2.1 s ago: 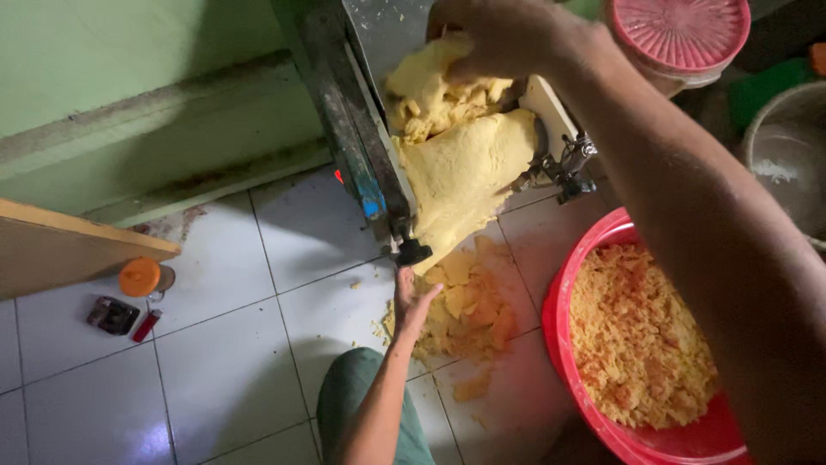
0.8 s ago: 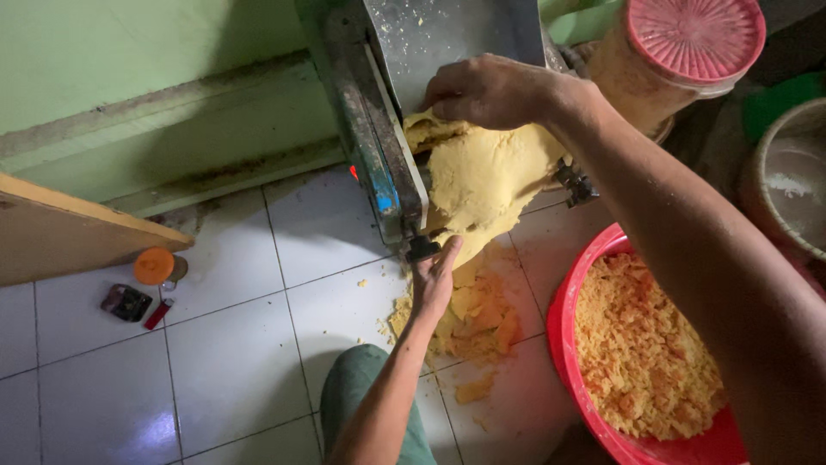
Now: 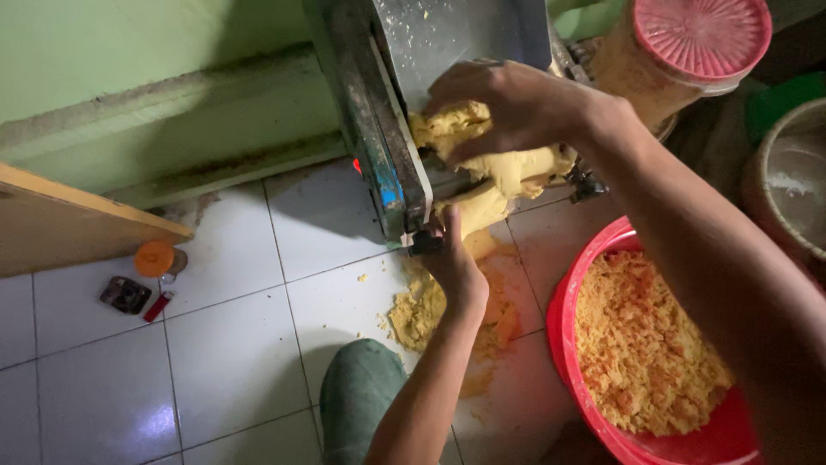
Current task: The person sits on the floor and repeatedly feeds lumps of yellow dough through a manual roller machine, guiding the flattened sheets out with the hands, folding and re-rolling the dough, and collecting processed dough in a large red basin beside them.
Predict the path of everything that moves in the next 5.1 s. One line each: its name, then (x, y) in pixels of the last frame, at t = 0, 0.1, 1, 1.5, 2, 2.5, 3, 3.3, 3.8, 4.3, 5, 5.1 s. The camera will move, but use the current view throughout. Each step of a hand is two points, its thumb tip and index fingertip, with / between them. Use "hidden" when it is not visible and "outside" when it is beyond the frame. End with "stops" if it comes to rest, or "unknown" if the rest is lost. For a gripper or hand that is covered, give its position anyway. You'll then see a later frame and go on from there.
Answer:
yellow dough sheet: (490, 171) (479, 190) (469, 184) (476, 179) (488, 171) (492, 165) (471, 228) (475, 245) (476, 255) (534, 232) (503, 202) (501, 202)
left hand: (452, 213)/(446, 210) (452, 208)/(446, 216) (450, 368)/(446, 359) (450, 359)/(449, 351) (453, 355)/(452, 346) (450, 268)/(423, 251) (457, 264)/(446, 254) (468, 328)/(464, 280) (453, 325)/(459, 304) (492, 189)/(504, 159) (502, 152)/(470, 116) (505, 147)/(465, 118)
right hand: (452, 159)/(426, 111) (463, 198)/(431, 122) (446, 125)/(439, 112) (461, 110)/(467, 109) (477, 100)/(491, 109) (516, 265)/(516, 257) (492, 259)/(495, 245) (511, 312)/(504, 279) (487, 327)/(477, 312) (547, 177)/(538, 156) (503, 125)/(515, 123) (495, 126)/(506, 121)

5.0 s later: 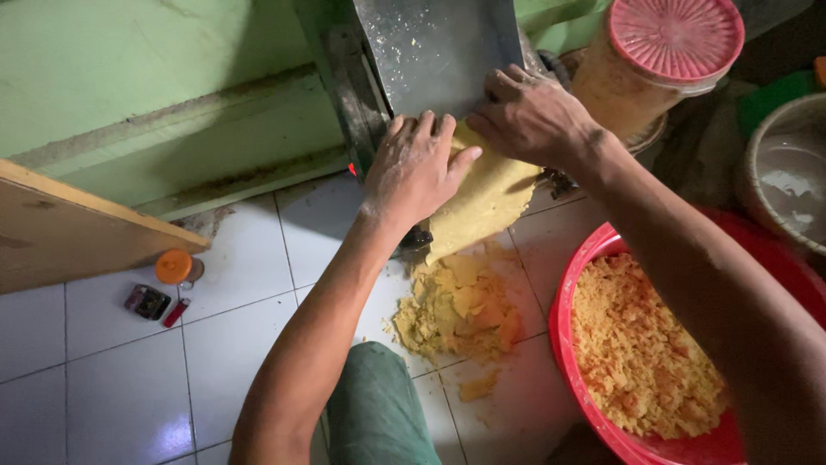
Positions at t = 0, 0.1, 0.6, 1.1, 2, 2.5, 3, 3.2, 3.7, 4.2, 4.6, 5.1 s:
yellow dough sheet: (480, 194) (478, 194) (480, 196) (498, 127) (511, 73) (514, 116) (521, 173) (526, 173) (537, 154) (539, 138) (526, 145) (488, 169)
large clump of yellow dough scraps: (456, 310) (456, 310) (456, 310) (456, 310) (456, 310) (450, 302) (468, 306) (468, 306) (463, 301) (463, 300) (475, 331) (467, 345)
left hand: (476, 148)/(448, 118) (479, 143)/(444, 120) (471, 147)/(447, 127) (467, 141)/(453, 113) (467, 148)/(455, 117) (475, 152)/(464, 127) (480, 162)/(453, 141) (487, 153)/(453, 138) (474, 137)/(443, 145) (488, 188)/(470, 110) (488, 183)/(473, 122) (454, 124)/(454, 100)
right hand: (476, 124)/(489, 123) (470, 125)/(481, 121) (462, 114)/(473, 106) (500, 265)/(497, 261) (524, 186)/(545, 177) (471, 304)/(495, 279) (485, 371)/(512, 335) (485, 372)/(517, 331) (466, 343)/(448, 284) (459, 314)/(449, 280) (466, 367)/(453, 319) (471, 359)/(464, 326)

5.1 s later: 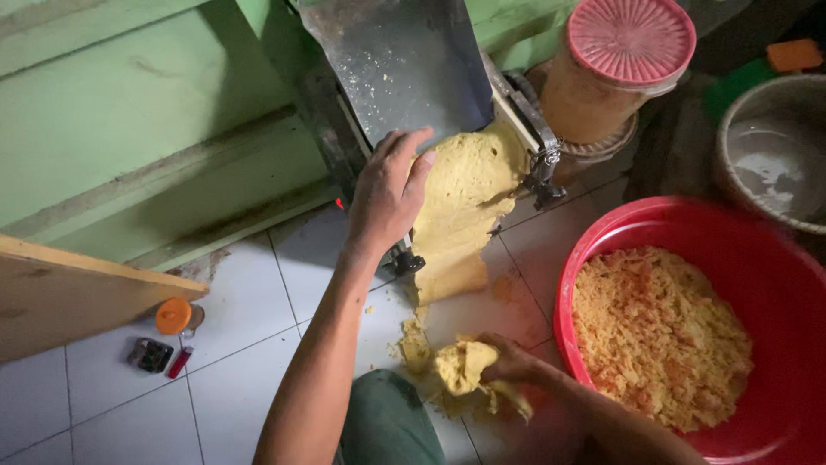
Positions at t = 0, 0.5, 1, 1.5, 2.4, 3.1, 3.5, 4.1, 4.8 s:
yellow dough sheet: (462, 200) (425, 231) (425, 231) (425, 231) (425, 231) (425, 231) (425, 231) (425, 231) (454, 235)
large clump of yellow dough scraps: (470, 367) (536, 296) (435, 46) (388, 72) (389, 71) (395, 74) (401, 77) (402, 80) (410, 85)
left hand: (428, 155)/(425, 132) (389, 137)/(380, 104) (383, 136)/(355, 95) (412, 164)/(386, 110) (415, 172)/(410, 130) (425, 170)/(418, 142) (424, 169)/(422, 164) (419, 168)/(415, 132) (441, 274)/(418, 269)
right hand: (474, 381)/(464, 348) (553, 294)/(521, 246) (415, 29)/outside (427, 105)/(424, 65) (434, 119)/(426, 107) (459, 122)/(434, 125) (473, 142)/(437, 148) (473, 142)/(445, 134) (480, 256)/(503, 226)

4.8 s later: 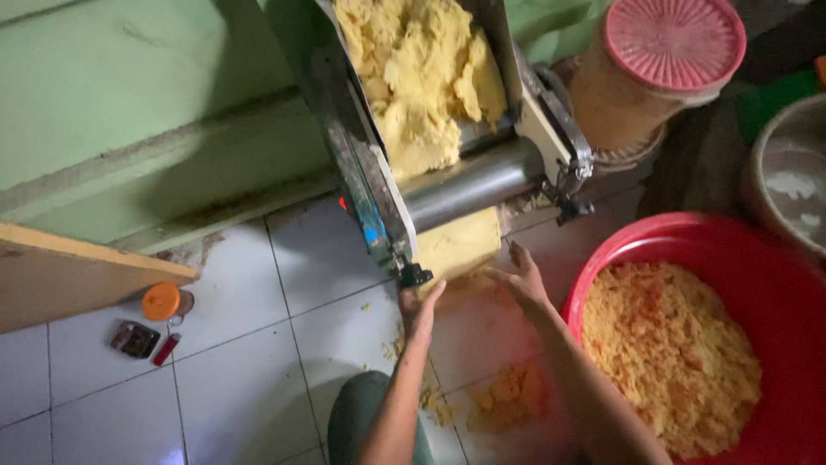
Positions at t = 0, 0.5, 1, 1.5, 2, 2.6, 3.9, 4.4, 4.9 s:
yellow dough sheet: (458, 245) (457, 259) (460, 271) (464, 269) (502, 265) (481, 220) (466, 231) (480, 220) (492, 211)
left hand: (440, 281)/(416, 273) (443, 291)/(444, 282) (445, 293)/(435, 274) (455, 313)/(446, 279) (467, 259)/(491, 223) (475, 188)/(436, 148) (454, 248)/(423, 205) unknown
right hand: (483, 265)/(510, 235) (485, 276)/(481, 266) (515, 284)/(490, 241) (498, 302)/(491, 283) (502, 228)/(498, 206) (486, 144)/(489, 141) (482, 149)/(495, 147) (515, 320)/(519, 304) (479, 421)/(492, 372)

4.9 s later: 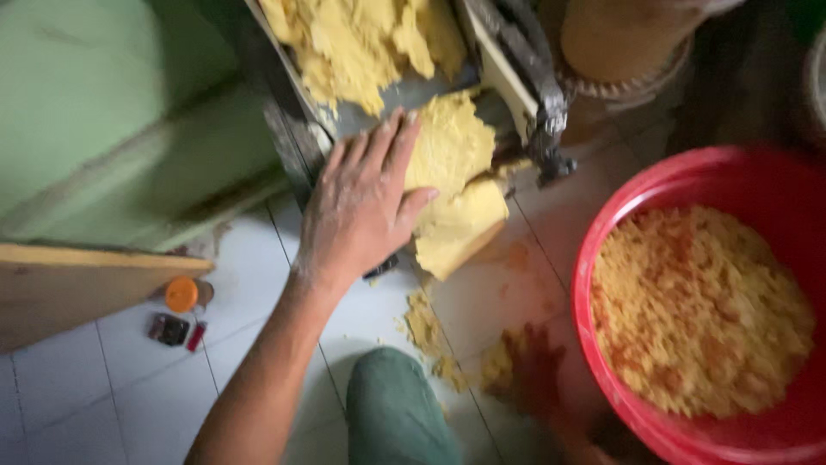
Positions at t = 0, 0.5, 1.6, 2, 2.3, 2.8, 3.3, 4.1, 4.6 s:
yellow dough sheet: (454, 181) (454, 186) (419, 251) (419, 251) (419, 251) (448, 239) (445, 246) (429, 167) (462, 160)
small clump of yellow dough scraps: (507, 362) (477, 348) outside hidden hidden hidden hidden hidden hidden
left hand: (435, 189)/(409, 110) (443, 188)/(405, 104) (346, 152)/(317, 87) (274, 201)/(254, 174) (424, 268)/(403, 257) (459, 283)/(440, 245) (403, 172)/(398, 145) (351, 288)/(333, 273) (466, 330)/(446, 304)
right hand: (493, 387)/(504, 338) (472, 361)/(465, 335) outside (353, 59)/outside (469, 223)/(479, 208) (487, 280)/(483, 231) (472, 160)/(462, 135) (495, 270)/(493, 263) (469, 279)/(455, 271)

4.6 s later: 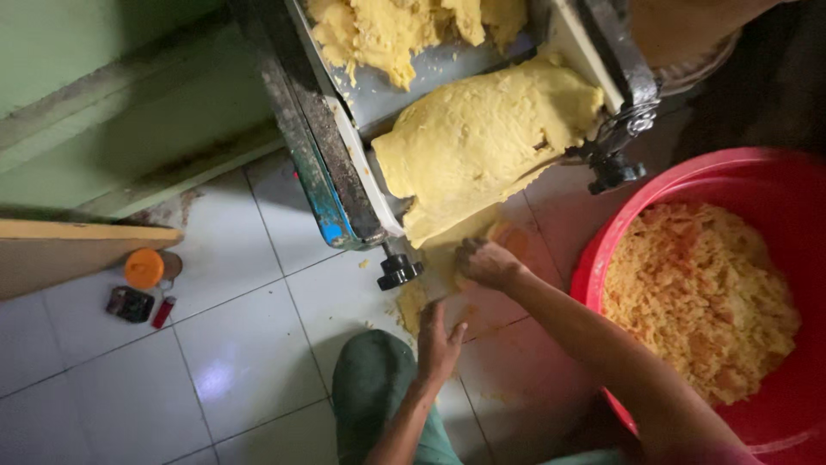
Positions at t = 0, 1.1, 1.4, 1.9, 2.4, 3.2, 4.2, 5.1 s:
yellow dough sheet: (480, 145) (486, 173) (500, 186) (485, 193) (473, 206) (477, 202) (486, 214) (473, 197)
large clump of yellow dough scraps: (403, 28) (403, 28) (403, 28) (403, 28) (403, 28) (403, 28) (403, 28) outside
left hand: (466, 324)/(447, 296) (473, 219)/(494, 164) (447, 168)/(464, 100) (452, 142)/(435, 87) (467, 184)/(419, 92) (436, 139)/(419, 123) (419, 121)/(419, 111) (374, 58)/outside
right hand: (469, 269)/(455, 259) (550, 187)/(520, 152) (536, 140)/(500, 89) (506, 98)/(477, 68) (513, 194)/(479, 99) (499, 102)/(471, 82) (570, 44)/(568, 35) (475, 40)/(460, 6)

